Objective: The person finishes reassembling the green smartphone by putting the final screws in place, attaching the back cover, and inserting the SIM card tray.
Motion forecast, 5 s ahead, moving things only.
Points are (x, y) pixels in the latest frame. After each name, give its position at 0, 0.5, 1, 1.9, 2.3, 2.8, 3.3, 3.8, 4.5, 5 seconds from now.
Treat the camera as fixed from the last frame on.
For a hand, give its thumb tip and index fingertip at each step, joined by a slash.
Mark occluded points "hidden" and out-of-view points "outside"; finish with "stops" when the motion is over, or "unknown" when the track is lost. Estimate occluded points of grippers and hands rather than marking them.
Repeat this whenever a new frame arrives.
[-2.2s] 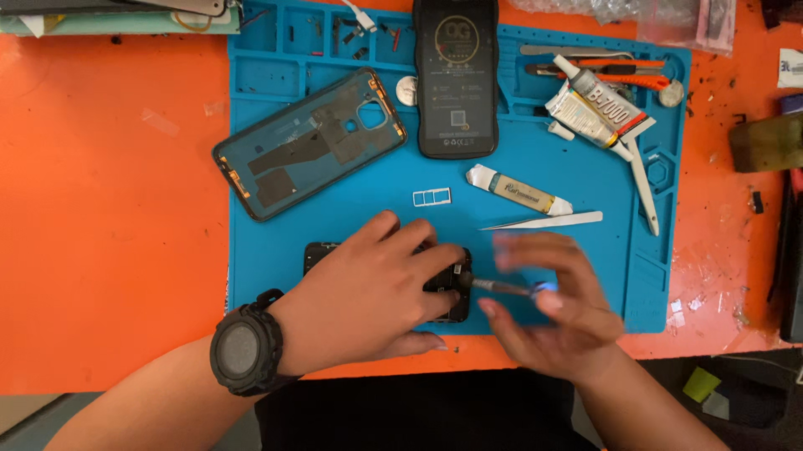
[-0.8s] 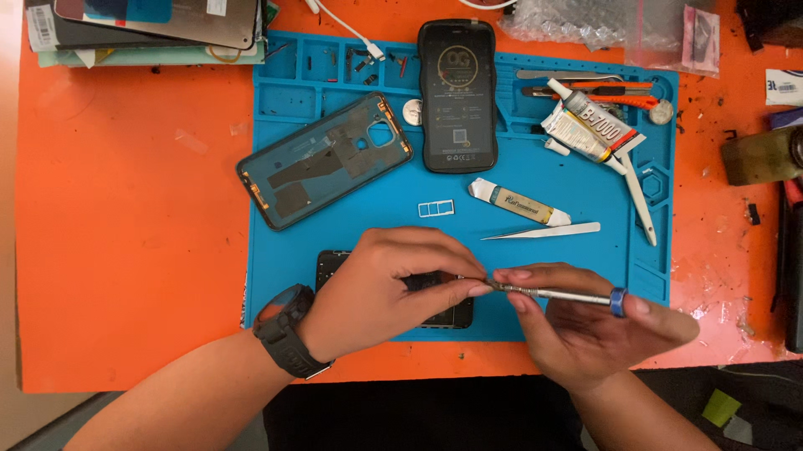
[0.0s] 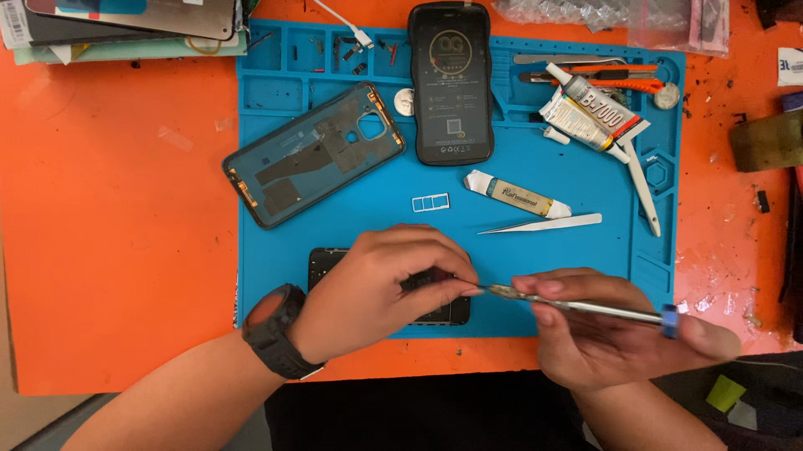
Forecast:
silver precision screwdriver with blue cap: (580, 307) (571, 308) (571, 319) (535, 335) (529, 316) (520, 314) (507, 324) stops
black smartphone body: (389, 287) (389, 287) (389, 287) (385, 269) stops
left hand: (472, 302)/(480, 288) (470, 301)/(479, 289) (468, 298)/(477, 288) (453, 313)/(464, 269) (451, 301)/(447, 298) stops
right hand: (542, 310)/(666, 331) (531, 308)/(659, 333) (525, 313)/(546, 301) (500, 338)/(596, 358) (496, 328)/(585, 329) (488, 324)/(573, 328) (490, 329)/(547, 347) (479, 325)/(542, 349) (493, 334)/(525, 352) (472, 324)/(554, 359)

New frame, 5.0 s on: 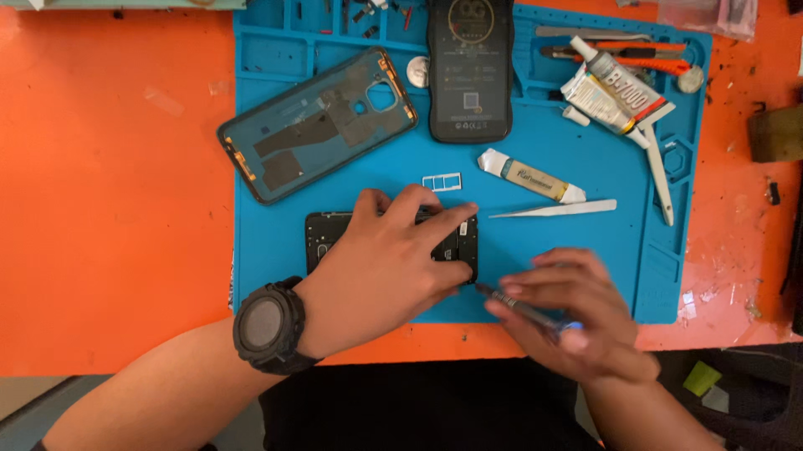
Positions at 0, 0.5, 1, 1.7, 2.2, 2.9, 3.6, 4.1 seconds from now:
silver precision screwdriver with blue cap: (524, 311) (520, 305) (530, 265) (572, 269) (594, 295) (559, 310) (512, 306) (507, 302)
left hand: (459, 282)/(450, 284) (457, 279)/(448, 285) (456, 297)/(456, 281) (498, 293)/(499, 284) (488, 291)/(491, 282) (450, 319)/(471, 246) (441, 301)/(451, 259) (444, 302)/(453, 259)
right hand: (483, 309)/(578, 348) (506, 316)/(561, 324) (495, 289)/(582, 255) (520, 279)/(642, 271) (540, 298)/(686, 317) (606, 331)/(528, 303) (477, 312)/(556, 326) (497, 316)/(524, 313)

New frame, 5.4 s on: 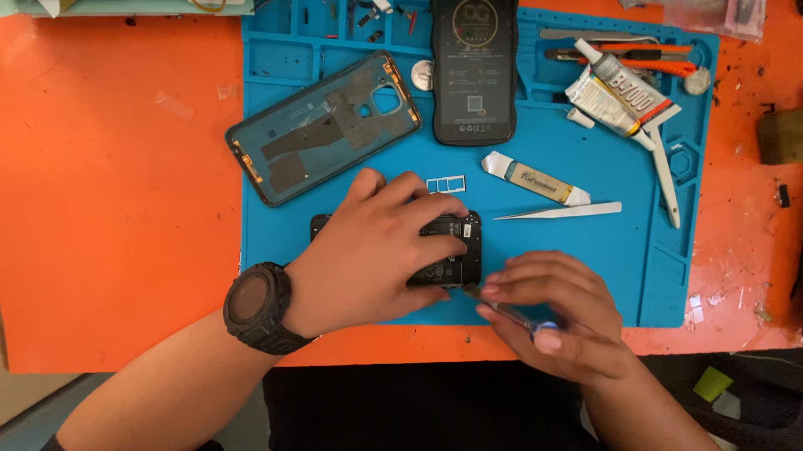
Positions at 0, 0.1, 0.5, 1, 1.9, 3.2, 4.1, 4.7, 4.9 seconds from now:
silver precision screwdriver with blue cap: (509, 313) (510, 315) (538, 263) hidden hidden hidden (574, 247) stops
black smartphone body: (395, 251) (395, 250) (400, 252) (400, 252) (466, 106) outside (462, 132) (478, 181) (477, 181)
green phone back cover: (324, 128) (324, 128) (324, 128) (324, 128) (324, 128) (372, 107) (486, 209) (489, 203) (484, 194)
left hand: (449, 305)/(459, 258) (449, 302)/(453, 259) (460, 313)/(465, 225) (433, 182)/(430, 157) (414, 184)/(431, 137) (246, 57)/(253, 23) (383, 184)/(433, 140) (433, 215)/(474, 172) (431, 206)/(468, 163)
right hand: (478, 315)/(493, 305) (485, 317)/(526, 337) (523, 285)/(593, 237) (460, 313)/(461, 230) (458, 213)/(485, 147) (412, 136)/(403, 140) (586, 137)/(611, 117) (570, 123)/(603, 88) (570, 131)/(555, 114)

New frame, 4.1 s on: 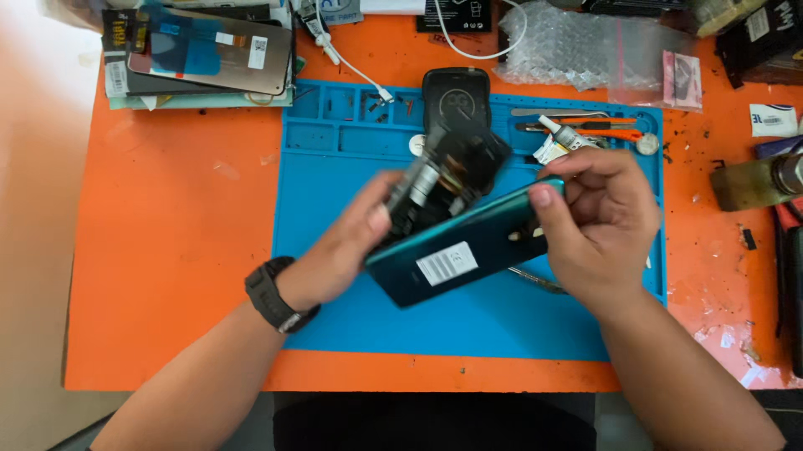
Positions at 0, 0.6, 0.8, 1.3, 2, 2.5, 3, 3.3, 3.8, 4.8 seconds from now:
black smartphone body: (442, 185) (458, 222) (460, 223) (469, 218) (473, 213) (478, 199) (483, 189) (486, 183) (477, 167) (498, 151)
green phone back cover: (467, 244) (466, 237) (467, 233) (471, 220) (472, 211) (477, 197) (483, 187) (485, 182) (477, 166) (497, 150)
left hand: (383, 223)/(426, 193) (423, 248)/(460, 217) (422, 241)/(454, 210) (422, 237)/(452, 214) (411, 229)/(441, 200) (413, 213)/(434, 183) (409, 211)/(436, 183) (409, 214)/(439, 182) (396, 203)/(434, 171) (429, 247)/(449, 248)
right hand: (542, 189)/(558, 174) (526, 179)/(547, 153) (536, 185)/(524, 172) (543, 174)/(534, 173) (556, 185)/(557, 225) (569, 192)/(528, 202) (522, 219)/(504, 207) (503, 241)/(484, 240) (452, 267)/(442, 271) (515, 249)/(476, 234)

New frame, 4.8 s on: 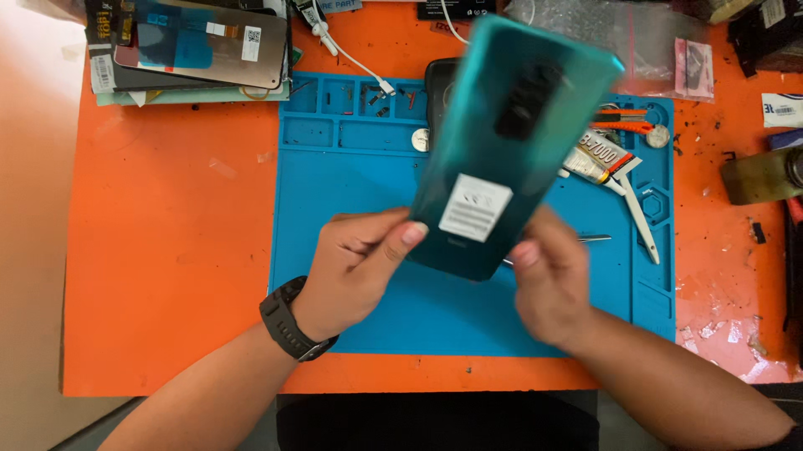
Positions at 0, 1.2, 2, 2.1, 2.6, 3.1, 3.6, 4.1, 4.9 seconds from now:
black smartphone body: (508, 150) (485, 233) (462, 245) (460, 244) (462, 255) (463, 256) (469, 216) (346, 174) (359, 183)
green phone back cover: (508, 149) (486, 265) (462, 248) (460, 245) (462, 254) (463, 255) hidden hidden hidden
white SIM card tray: hidden hidden (449, 219) (449, 219) (449, 219) (449, 219) (446, 224) (444, 227) (451, 253)
left hand: (436, 250)/(457, 251) (433, 263)/(438, 251) (423, 275)/(423, 250) (419, 266)/(419, 243) (431, 274)/(422, 244) (438, 275)/(444, 252) (442, 283)/(439, 197) (317, 161)/(357, 143) (378, 203)/(355, 143)
right hand: (524, 251)/(482, 234) (516, 279)/(533, 260) (569, 229)/(496, 212) (555, 264)/(501, 217) (496, 287)/(504, 262) (486, 277)/(490, 251) (529, 211)/(517, 198) (457, 241)/(452, 216) (470, 258)/(472, 241)

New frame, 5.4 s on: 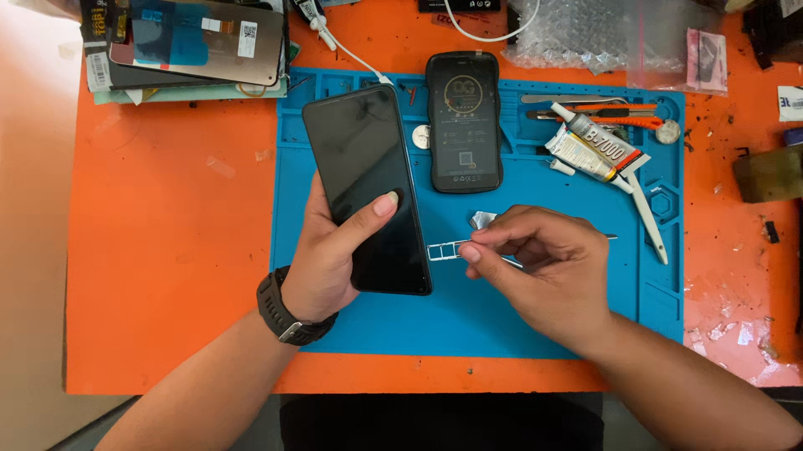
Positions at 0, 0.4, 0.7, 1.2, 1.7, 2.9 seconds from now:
black smartphone body: (368, 190) (369, 193) (367, 190) (376, 195) (365, 191) (409, 226)
left hand: (386, 210)/(361, 148) (391, 215)/(360, 148) (388, 212)/(359, 146) (403, 222)/(375, 166) (392, 213)/(362, 155) (394, 219)/(376, 183)
right hand: (466, 257)/(471, 247) (473, 255)/(478, 246) (469, 258)/(475, 248) (451, 273)/(458, 258) (436, 298)/(434, 253) (456, 263)/(452, 228)

